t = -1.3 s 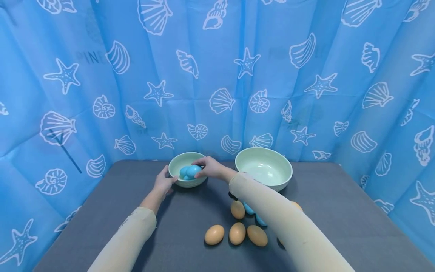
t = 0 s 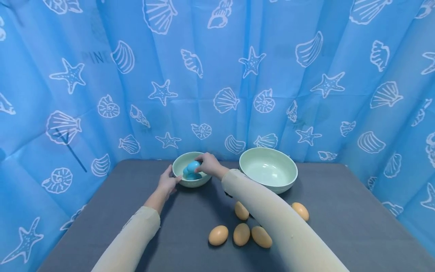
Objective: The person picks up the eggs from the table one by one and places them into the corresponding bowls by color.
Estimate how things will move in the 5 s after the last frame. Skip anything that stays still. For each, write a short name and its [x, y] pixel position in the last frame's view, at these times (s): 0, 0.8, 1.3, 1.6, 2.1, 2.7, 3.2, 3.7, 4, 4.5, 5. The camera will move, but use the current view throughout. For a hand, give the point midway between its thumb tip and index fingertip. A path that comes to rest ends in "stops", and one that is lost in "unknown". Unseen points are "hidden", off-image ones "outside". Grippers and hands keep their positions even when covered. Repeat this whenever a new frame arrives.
blue egg: [194, 167] [191, 159] [193, 158] [194, 160] [193, 164] [196, 166] stops
right hand: [198, 166] [196, 159] [199, 157] [202, 158] [201, 163] [209, 158] [222, 159] [238, 167] [249, 172] [267, 185] [279, 200]

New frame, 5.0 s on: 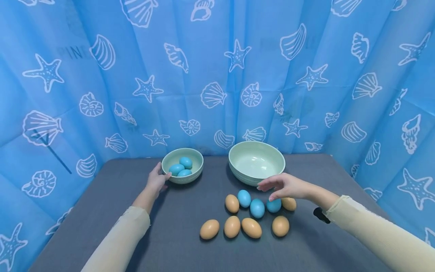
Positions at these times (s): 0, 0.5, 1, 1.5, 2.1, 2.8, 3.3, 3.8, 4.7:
blue egg: [273, 204] [273, 204] [273, 204] [273, 203] [271, 202] [269, 193] [263, 188] [253, 181] [236, 173]
right hand: [267, 192] [272, 199] [273, 202] [273, 205] [271, 204] [269, 193] [263, 188] [254, 180] [235, 172]

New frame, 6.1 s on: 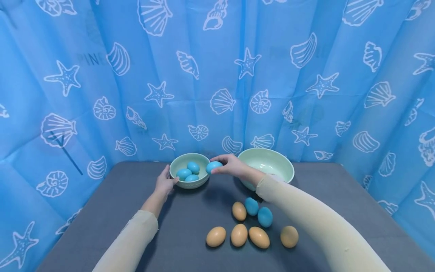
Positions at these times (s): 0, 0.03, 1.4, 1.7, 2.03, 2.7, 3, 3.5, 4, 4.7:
blue egg: [214, 168] [213, 168] [196, 168] [194, 170] [190, 169] [190, 168] [190, 168] [191, 170] [192, 170] [198, 173]
right hand: [214, 167] [214, 167] [198, 167] [197, 168] [193, 167] [194, 167] [196, 168] [197, 170] [197, 169] [211, 168]

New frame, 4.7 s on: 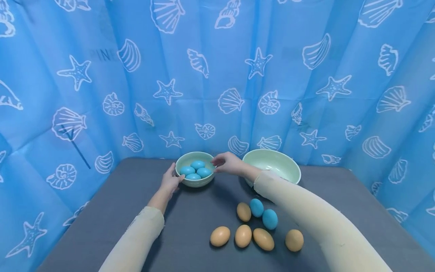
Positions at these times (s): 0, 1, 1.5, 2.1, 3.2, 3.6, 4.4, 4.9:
blue egg: [256, 207] [256, 207] [256, 207] [256, 207] [257, 206] [258, 207] [258, 198] [252, 188]
right hand: [217, 167] [245, 181] [254, 190] [257, 200] [257, 206] [260, 207] [260, 198] [255, 187]

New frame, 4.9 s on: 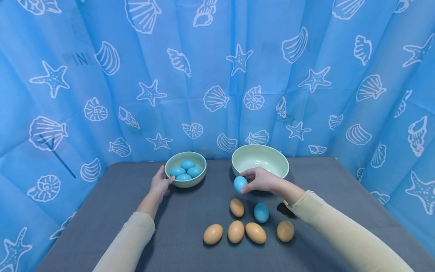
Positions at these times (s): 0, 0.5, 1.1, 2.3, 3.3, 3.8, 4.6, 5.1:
blue egg: [240, 184] [232, 179] [219, 172] [204, 166] [192, 164] [187, 164] stops
right hand: [243, 183] [235, 178] [223, 170] [208, 164] [196, 162] [190, 164] [190, 166] [198, 165]

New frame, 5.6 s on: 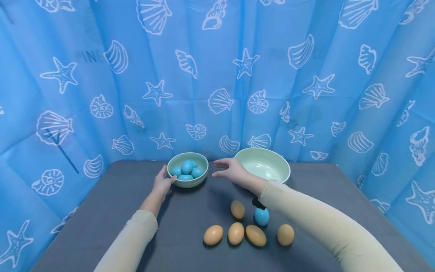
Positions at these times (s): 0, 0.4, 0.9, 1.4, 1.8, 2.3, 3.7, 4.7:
blue egg: [262, 216] [262, 216] [262, 216] [262, 216] [262, 216] [262, 216] [261, 215] [250, 202]
right hand: [217, 169] [230, 173] [246, 175] [257, 185] [261, 191] [263, 204] [263, 215] [252, 201]

